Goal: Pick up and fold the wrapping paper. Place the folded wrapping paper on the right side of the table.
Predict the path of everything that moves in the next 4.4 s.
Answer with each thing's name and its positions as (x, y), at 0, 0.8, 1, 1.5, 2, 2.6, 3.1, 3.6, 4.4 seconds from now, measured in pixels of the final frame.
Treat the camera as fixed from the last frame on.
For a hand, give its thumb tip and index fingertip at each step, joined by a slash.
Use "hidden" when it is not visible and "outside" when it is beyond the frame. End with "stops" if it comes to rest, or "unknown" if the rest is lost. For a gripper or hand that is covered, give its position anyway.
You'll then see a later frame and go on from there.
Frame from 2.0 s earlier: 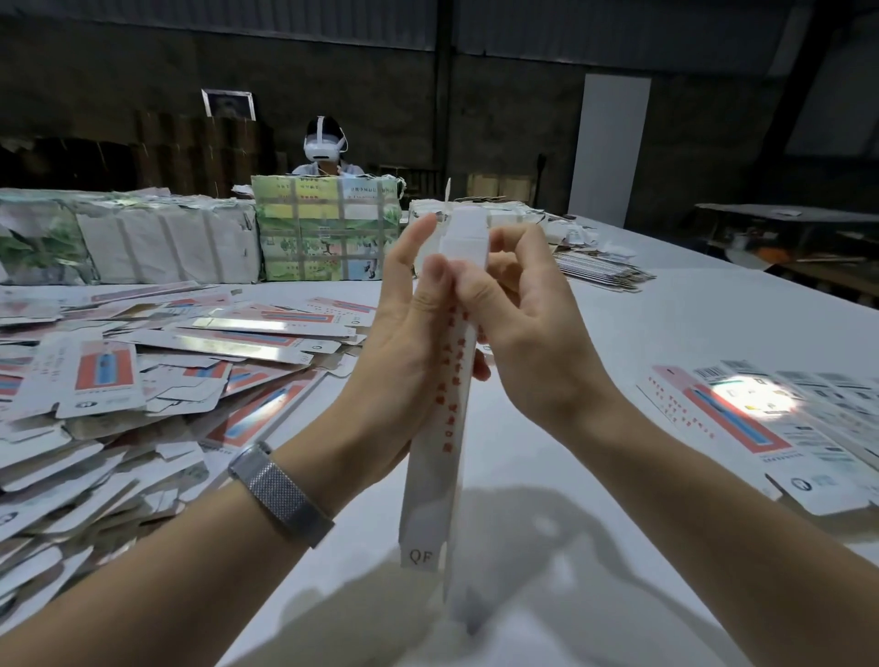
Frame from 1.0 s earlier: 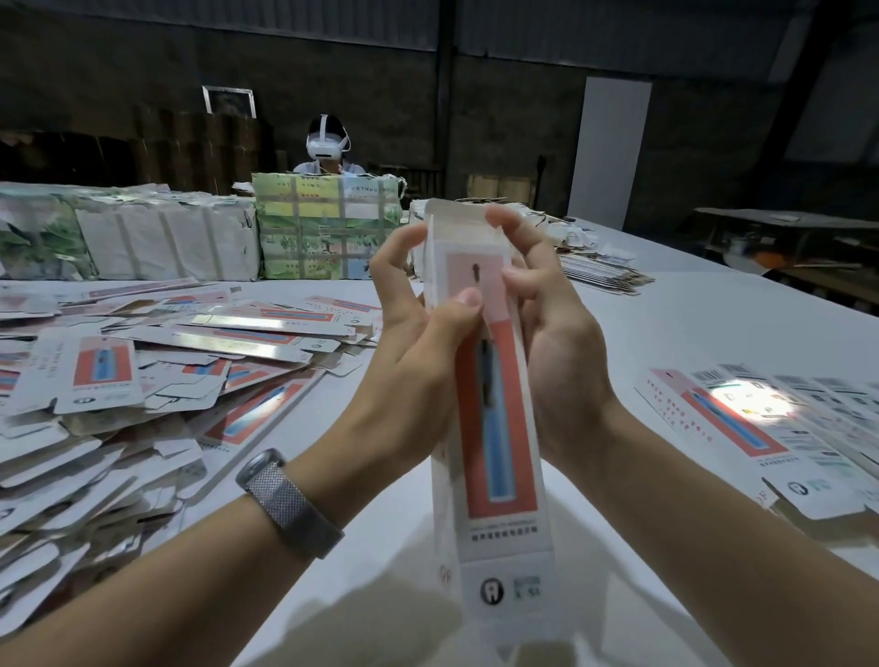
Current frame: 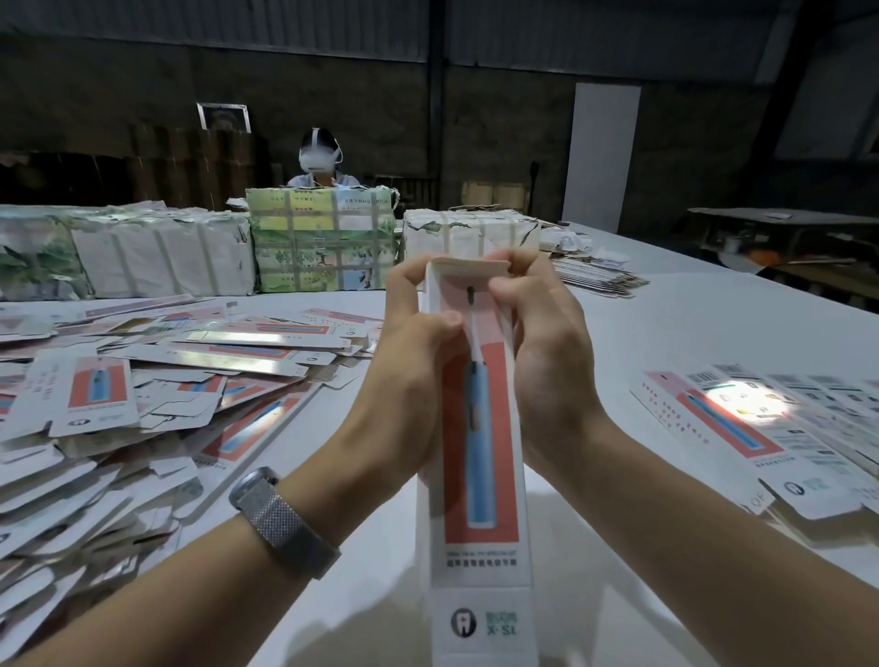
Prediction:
white and red toothbrush carton: (475, 433) (483, 437) (465, 442) (430, 453) (410, 447) (468, 425) (691, 404) (800, 403) (752, 420)
left hand: (460, 321)/(471, 270) (503, 309)/(477, 241) (475, 306)/(463, 251) (458, 311)/(451, 270) (446, 289)/(428, 274) (429, 256)/(420, 264) (469, 310)/(480, 289) (426, 347)/(444, 328) (297, 392)/(289, 377)
right hand: (486, 274)/(476, 274) (493, 280)/(456, 264) (490, 284)/(448, 269) (483, 283)/(446, 282) (471, 264)/(434, 269) (420, 308)/(439, 246) (632, 296)/(630, 291) (681, 334)/(676, 323) (437, 387)/(426, 392)

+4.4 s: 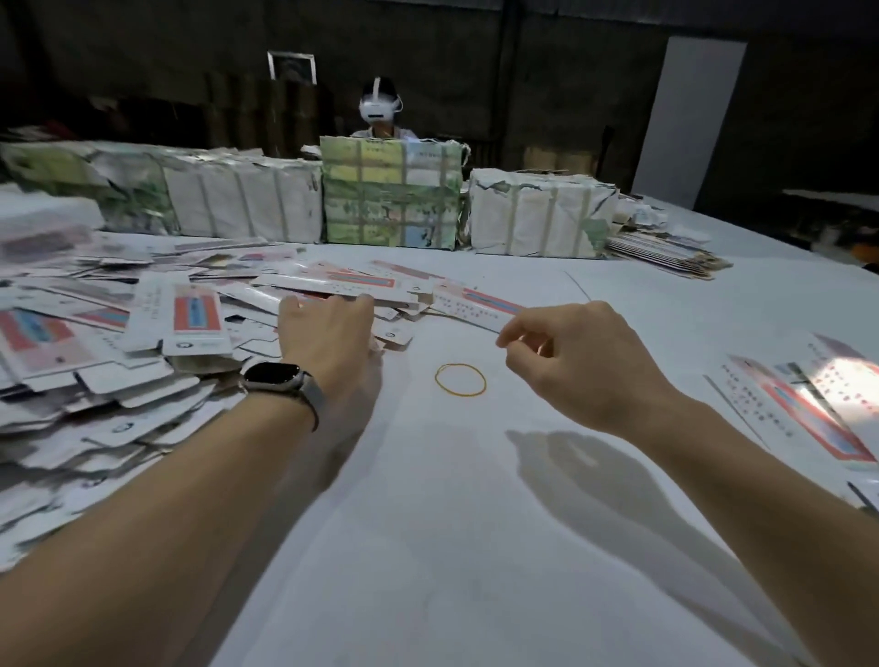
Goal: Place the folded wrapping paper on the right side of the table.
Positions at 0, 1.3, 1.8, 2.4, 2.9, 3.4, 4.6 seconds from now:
white and red toothbrush carton: (282, 303) (583, 354) (651, 349) (659, 348) (637, 357) (621, 375) (624, 378)
left hand: (366, 336)/(358, 322) (533, 229)/(593, 283) (519, 172)/(566, 224) (519, 188)/(540, 209) (530, 200)/(541, 218) (543, 214)/(555, 228) (562, 226)/(568, 194)
right hand: (509, 344)/(497, 348) (529, 253)/(547, 198) (535, 221)/(582, 195) (563, 211)/(562, 181) (572, 229)/(566, 223) (580, 224)/(554, 232) (593, 217)/(551, 213)

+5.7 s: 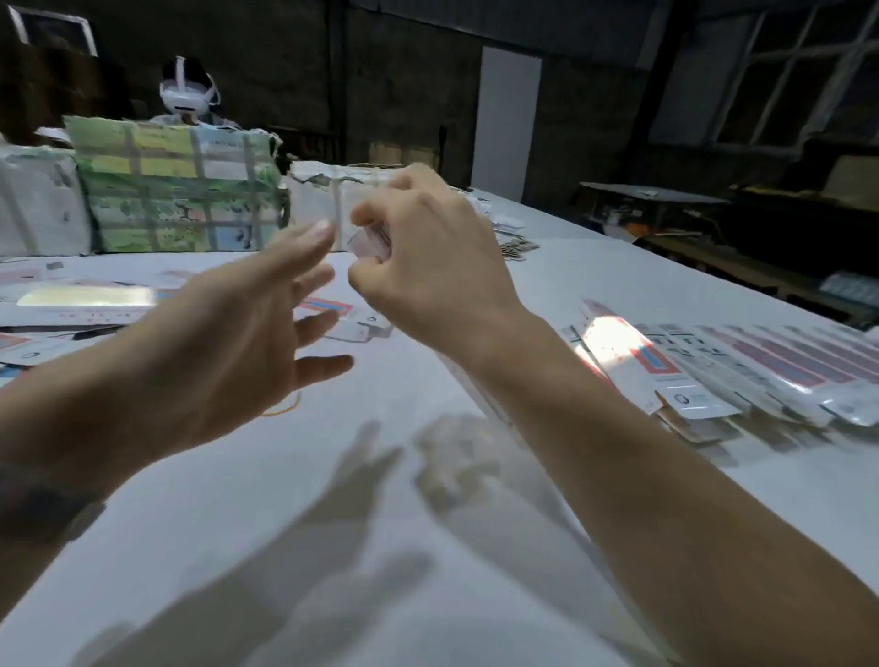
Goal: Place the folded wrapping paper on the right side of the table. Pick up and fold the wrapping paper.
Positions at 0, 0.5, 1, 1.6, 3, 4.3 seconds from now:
white and red toothbrush carton: (460, 364) (692, 371) (591, 368) stops
white and red toothbrush carton: hidden hidden hidden (1, 382) (201, 282) (261, 365)
right hand: (379, 251)/(366, 229) (606, 316)/(604, 300) (433, 246)/(420, 246) (192, 373)/(182, 390) (225, 244)/(246, 206) (229, 222)/(244, 176)

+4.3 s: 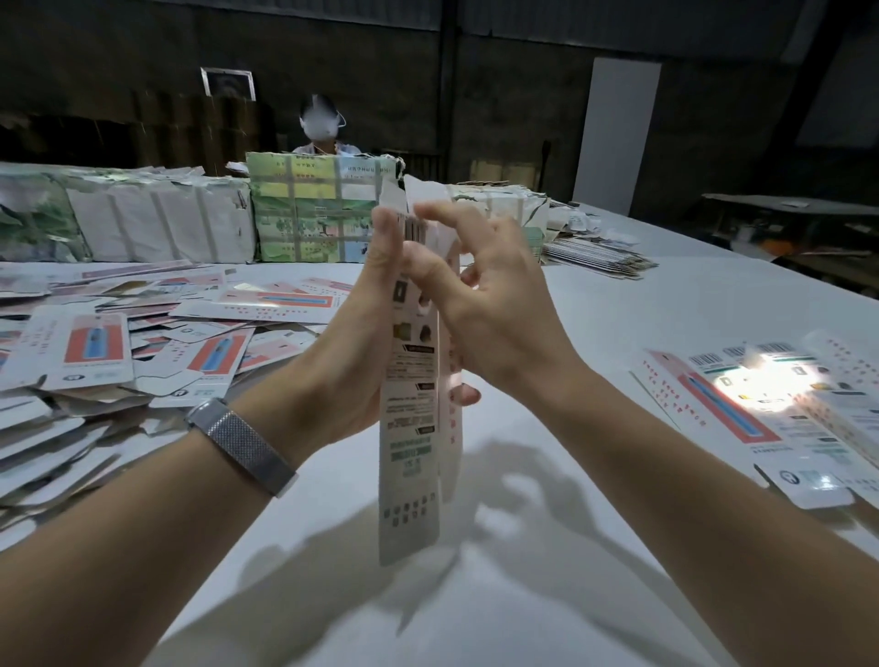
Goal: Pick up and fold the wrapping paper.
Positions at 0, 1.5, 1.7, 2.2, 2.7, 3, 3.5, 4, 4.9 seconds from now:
white and red toothbrush carton: hidden (413, 379) hidden (408, 391) (420, 403) (399, 408) (400, 406) (387, 407) (560, 357)
left hand: (389, 207)/(510, 253) (405, 221)/(415, 197) (422, 227)/(441, 214) (423, 229)/(438, 199) (447, 247)/(451, 187) (443, 252)/(452, 191) (444, 256)/(445, 189) (433, 238)/(439, 215) (453, 219)/(469, 213)
right hand: (404, 241)/(412, 201) (454, 222)/(449, 210) (468, 230)/(468, 226) (469, 239)/(483, 209) (471, 222)/(452, 234) (468, 246)/(434, 230) (477, 233)/(441, 227) (468, 222)/(437, 216) (462, 254)/(472, 194)

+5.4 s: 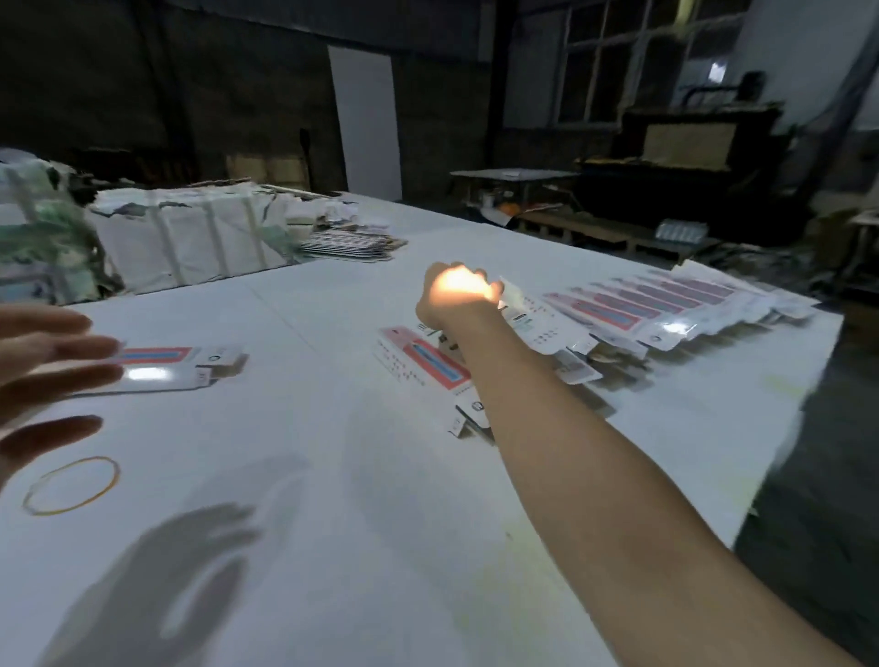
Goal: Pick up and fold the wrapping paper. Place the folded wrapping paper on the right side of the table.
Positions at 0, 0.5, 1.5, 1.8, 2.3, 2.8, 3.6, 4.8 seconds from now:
white and red toothbrush carton: (474, 330) (449, 342) stops
white and red toothbrush carton: outside outside outside outside outside (1, 414) (57, 413) (35, 452)
right hand: (441, 303)/(440, 290) (206, 289)/(214, 296) outside outside outside/(22, 386) (59, 269)/(68, 235) outside outside

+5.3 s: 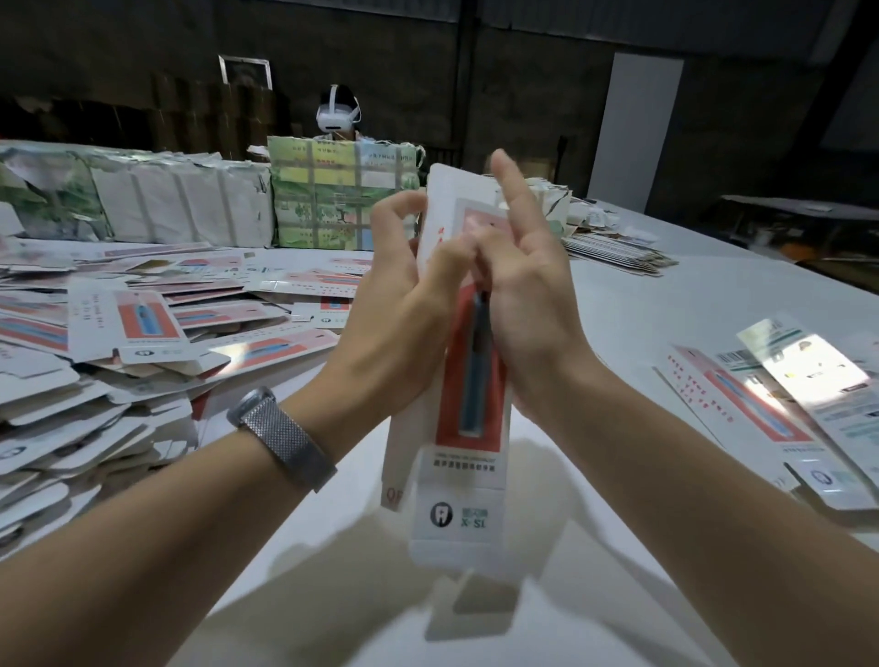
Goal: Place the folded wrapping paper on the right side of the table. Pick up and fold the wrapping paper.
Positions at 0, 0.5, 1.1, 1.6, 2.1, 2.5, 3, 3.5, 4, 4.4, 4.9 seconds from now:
white and red toothbrush carton: (456, 364) (468, 360) (473, 368) (472, 385) (461, 383) (453, 385) (495, 386) (488, 396) (479, 384) (516, 351) (771, 397)
left hand: (467, 227)/(438, 201) (461, 246)/(458, 191) (449, 232)/(473, 204) (452, 234)/(483, 216) (455, 238)/(464, 185) (444, 237)/(451, 180) (510, 269)/(484, 186) (493, 262)/(496, 210) (468, 245)/(465, 211) (449, 211)/(496, 191) (489, 279)/(504, 253)
right hand: (473, 214)/(501, 140) (488, 237)/(486, 193) (490, 245)/(490, 197) (494, 212)/(471, 226) (488, 214)/(456, 212) (490, 218)/(455, 215) (506, 214)/(479, 207) (511, 219)/(478, 232) (485, 233)/(457, 212) (458, 233)/(476, 209) (749, 322)/(743, 315)

